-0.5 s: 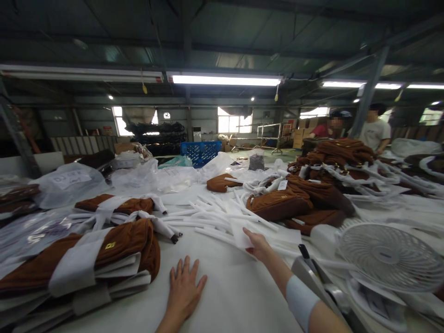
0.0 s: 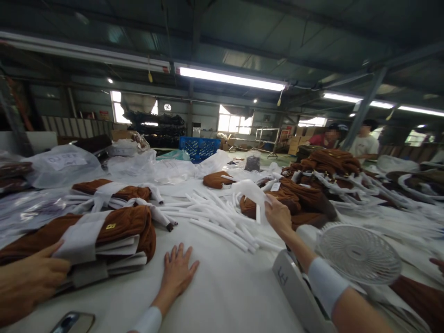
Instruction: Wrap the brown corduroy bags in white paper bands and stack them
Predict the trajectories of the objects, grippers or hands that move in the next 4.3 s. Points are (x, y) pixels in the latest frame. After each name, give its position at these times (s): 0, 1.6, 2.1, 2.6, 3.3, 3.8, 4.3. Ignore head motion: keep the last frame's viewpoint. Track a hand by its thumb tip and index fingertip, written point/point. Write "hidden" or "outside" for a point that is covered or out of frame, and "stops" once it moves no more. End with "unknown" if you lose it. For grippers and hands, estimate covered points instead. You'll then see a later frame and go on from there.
brown corduroy bag: (267, 201) (267, 201) (267, 201) (271, 196) (276, 153) (244, 193) (190, 312)
left hand: (196, 261)/(191, 248) (200, 276)/(198, 260) unknown

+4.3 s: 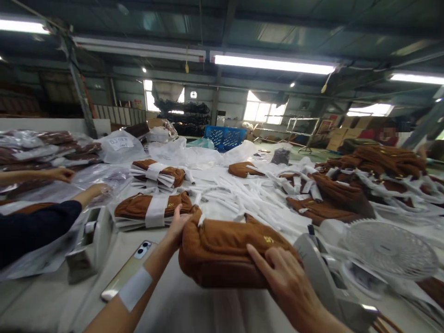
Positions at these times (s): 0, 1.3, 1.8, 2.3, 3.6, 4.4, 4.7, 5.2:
brown corduroy bag: (232, 252) hidden (232, 274) (225, 271) (226, 272) (220, 264) (221, 268) (223, 267)

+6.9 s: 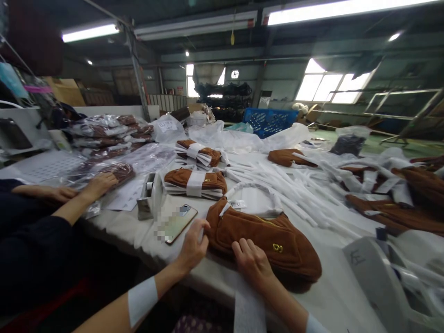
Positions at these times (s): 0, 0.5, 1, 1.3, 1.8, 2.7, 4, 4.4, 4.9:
brown corduroy bag: (262, 240) (261, 237) (260, 237) (257, 237) (259, 235) (252, 237) (248, 236) (254, 237) (257, 235)
left hand: (207, 233)/(212, 228) (215, 217)/(214, 221) (207, 219)/(205, 222) (198, 221)/(199, 225) (201, 222)/(200, 232) (239, 255)/(240, 255) (249, 262)/(266, 266) (250, 265)/(263, 268) (249, 263)/(261, 263)
right hand: (239, 246)/(236, 250) (241, 251)/(238, 245) (239, 250)/(238, 246) (240, 251)/(236, 249) (239, 251)/(238, 250) (280, 269)/(271, 262) (315, 272)/(311, 272) (314, 281)/(308, 273) (274, 273)/(267, 269)

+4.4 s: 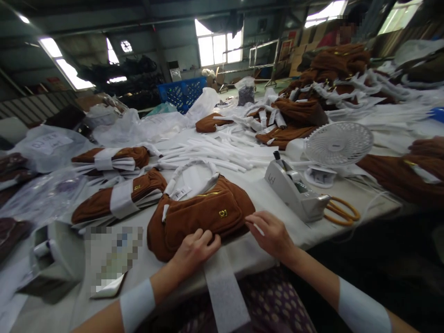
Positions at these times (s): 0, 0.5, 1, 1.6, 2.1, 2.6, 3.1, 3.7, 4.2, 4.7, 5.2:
brown corduroy bag: (200, 217) (201, 214) (198, 215) (200, 212) (203, 212) (208, 213) (207, 212) (200, 209) (204, 207) (209, 213) (203, 216)
left hand: (208, 242)/(218, 237) (204, 244)/(213, 237) (197, 248)/(209, 239) (203, 251)/(206, 241) (216, 242)/(208, 209) (215, 240)/(212, 211) (216, 241)/(210, 211) (212, 221)/(211, 208) unknown
right hand: (250, 221)/(245, 217) (224, 237)/(220, 237) (212, 218)/(203, 211) (189, 227)/(185, 208) (198, 205)/(188, 202) (211, 182)/(204, 185) (208, 179)/(198, 180) (187, 187)/(182, 186) (175, 180)/(172, 182) (221, 171)/(218, 173) (245, 202)/(241, 200)

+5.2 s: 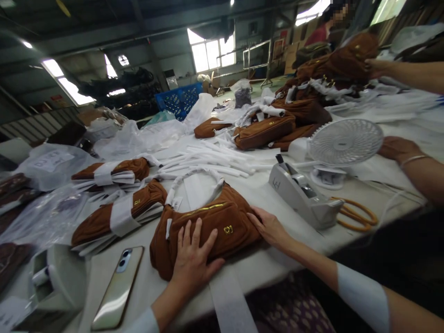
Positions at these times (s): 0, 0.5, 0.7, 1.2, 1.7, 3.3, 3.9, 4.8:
brown corduroy bag: (207, 231) (209, 230) (206, 229) (208, 231) (207, 228) (210, 226) (210, 225) (196, 214)
left hand: (218, 256)/(217, 230) (216, 265)/(218, 234) (207, 261)/(220, 239) (201, 264)/(223, 253) (211, 264)/(225, 254) (231, 265)/(245, 243) (218, 255)/(231, 242) (199, 249)/(207, 233)
right hand: (250, 214)/(246, 210) (237, 245)/(228, 241) (248, 233)/(237, 231) (253, 237)/(245, 243) (211, 231)/(211, 223) (211, 233)/(204, 217) (211, 236)/(203, 219) unknown

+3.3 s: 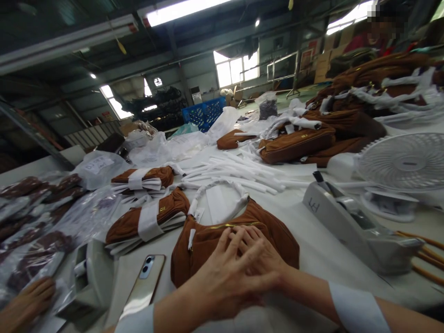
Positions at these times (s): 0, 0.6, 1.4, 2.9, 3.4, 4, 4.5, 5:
brown corduroy bag: (234, 248) (234, 246) (217, 230) hidden (186, 229) (236, 246) (236, 247) (231, 239)
white paper strip: hidden hidden hidden hidden hidden (281, 236) outside (236, 301)
left hand: (261, 301)/(280, 277) (242, 283)/(259, 271) (219, 270)/(228, 254) unknown

